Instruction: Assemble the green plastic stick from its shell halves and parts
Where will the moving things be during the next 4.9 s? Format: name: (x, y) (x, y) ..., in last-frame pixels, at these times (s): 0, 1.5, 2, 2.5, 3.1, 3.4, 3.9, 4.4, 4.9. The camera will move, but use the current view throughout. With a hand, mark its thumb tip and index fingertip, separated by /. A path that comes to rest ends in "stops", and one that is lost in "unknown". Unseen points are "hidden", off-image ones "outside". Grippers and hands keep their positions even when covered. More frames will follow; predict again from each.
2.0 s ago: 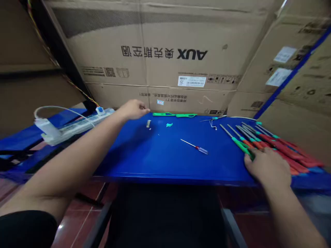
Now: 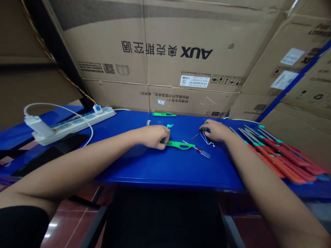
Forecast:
green shell half with open inner side: (179, 145) (179, 158) (177, 156) stops
metal nozzle tube with wires: (206, 136) (196, 130) (192, 122) (189, 121) (189, 125) (187, 127) (188, 132) (188, 136) (189, 136)
left hand: (162, 144)/(163, 145) (176, 162)/(177, 153) (183, 129)/(181, 122) (184, 128)/(184, 123) (181, 128)/(182, 129) (179, 128)/(181, 127) (178, 133)/(183, 126) (180, 136)/(186, 130) (187, 144)/(185, 132)
right hand: (205, 131)/(199, 129) (200, 128)/(197, 127) (196, 124)/(193, 121) (194, 123)/(191, 121) (194, 125)/(189, 123) (193, 128)/(185, 127) (192, 133)/(187, 131) (191, 136)/(186, 134) (189, 136)/(187, 134)

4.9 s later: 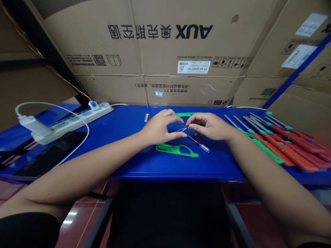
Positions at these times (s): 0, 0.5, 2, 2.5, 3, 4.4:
metal nozzle tube with wires: (188, 128) (196, 124) (190, 126) (190, 127) (191, 130) (194, 160)
left hand: (186, 137)/(184, 123) (183, 134)/(178, 113) (184, 127)/(189, 124) (184, 129)/(191, 125) (169, 116)/(172, 124) (173, 152)/(180, 153)
right hand: (189, 127)/(187, 126) (191, 121)/(193, 121) (190, 130)/(188, 126) (190, 129)/(189, 126) (192, 134)/(189, 128) (196, 166)/(196, 160)

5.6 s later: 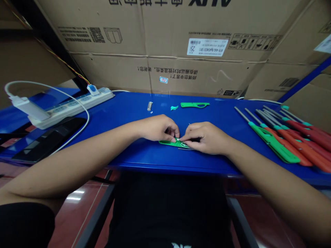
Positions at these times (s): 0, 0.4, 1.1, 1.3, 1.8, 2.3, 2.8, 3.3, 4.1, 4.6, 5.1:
green shell half with open inner side: (176, 144) (178, 144) (185, 145) stops
metal nozzle tube with wires: (190, 149) (198, 151) (206, 152) (205, 153) (203, 147) (199, 149) (188, 149) (196, 150) (192, 149) (195, 151) (190, 151)
left hand: (175, 142)/(179, 140) (175, 143)/(184, 139) (174, 143)/(187, 147) (178, 143)/(189, 144) (179, 147)/(185, 149) stops
right hand: (186, 142)/(179, 143) (190, 139)/(185, 138) (207, 158)/(202, 148) (209, 155)/(202, 151) (208, 148)/(201, 148) (202, 151)/(196, 145) (193, 152)/(190, 152) (202, 165)/(195, 161) (196, 152)/(192, 151) (197, 155)/(197, 154) (195, 155)/(191, 154)

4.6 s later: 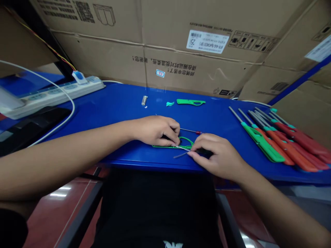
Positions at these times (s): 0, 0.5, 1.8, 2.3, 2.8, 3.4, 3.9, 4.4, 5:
metal nozzle tube with wires: (189, 149) (184, 149) (189, 149) (189, 149) (190, 149) (189, 150) (189, 149) (196, 149) (198, 147)
right hand: (191, 153)/(192, 153) (189, 154)/(185, 152) (191, 148)/(186, 150) (193, 149)/(187, 149) (193, 149)/(186, 151) (192, 151)/(187, 152) (191, 151)/(186, 151) (203, 151)/(195, 149) (202, 144)/(191, 144)

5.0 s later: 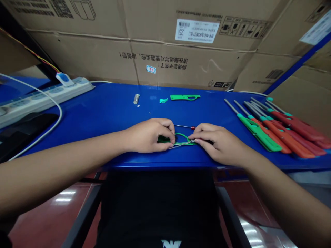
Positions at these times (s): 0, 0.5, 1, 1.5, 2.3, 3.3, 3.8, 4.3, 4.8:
green shell half with open inner side: (177, 141) (177, 140) (177, 138) (177, 138) (176, 137) (166, 135) (166, 136) (167, 137) (170, 139)
small teal trigger: (163, 101) (163, 101) (163, 101) (163, 101) (163, 101) (162, 101) (169, 125) (169, 133) (169, 134)
left hand: (172, 146)/(175, 147) (173, 145)/(176, 147) (172, 143)/(176, 144) (173, 143)/(176, 143) (173, 142)/(176, 143) (159, 140)/(162, 142) (158, 139)/(163, 142) (158, 140)/(164, 142) (158, 138)/(168, 144)
right hand: (197, 140)/(186, 140) (195, 142)/(191, 143) (194, 139)/(188, 140) (196, 138)/(187, 139) (195, 140)/(186, 140) (165, 102)/(160, 96) (174, 128)/(169, 128) (176, 137)/(170, 137) (177, 137)/(171, 139)

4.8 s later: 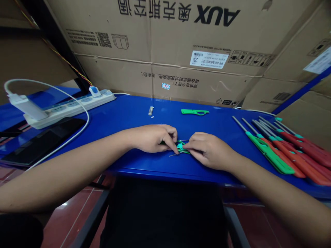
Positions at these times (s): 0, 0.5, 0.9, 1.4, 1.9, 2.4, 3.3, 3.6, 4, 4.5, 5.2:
green shell half with open inner side: (180, 151) (180, 150) (173, 146) stops
small clear gas tank: (151, 111) (151, 111) (151, 111) (151, 111) (151, 111) (151, 111) (151, 111) (150, 111) (148, 115) (147, 118) (142, 125)
left hand: (171, 149)/(181, 155) (171, 149)/(179, 155) (171, 151)/(184, 136) (176, 142)/(183, 141) (175, 141)/(181, 142) (175, 141)/(182, 143) (156, 105)/(152, 105) (155, 111)/(148, 111) (151, 120)/(149, 116) (150, 122)/(148, 118) (155, 124)/(154, 124)
right hand: (189, 150)/(182, 151) (187, 150)/(180, 152) (187, 150)/(180, 153) (186, 149)/(180, 151) (184, 148)/(178, 152) (181, 150)/(182, 151) (200, 114)/(201, 119) (197, 119)/(198, 122) (194, 124)/(193, 125) (191, 128)/(191, 129) (187, 132)/(185, 132)

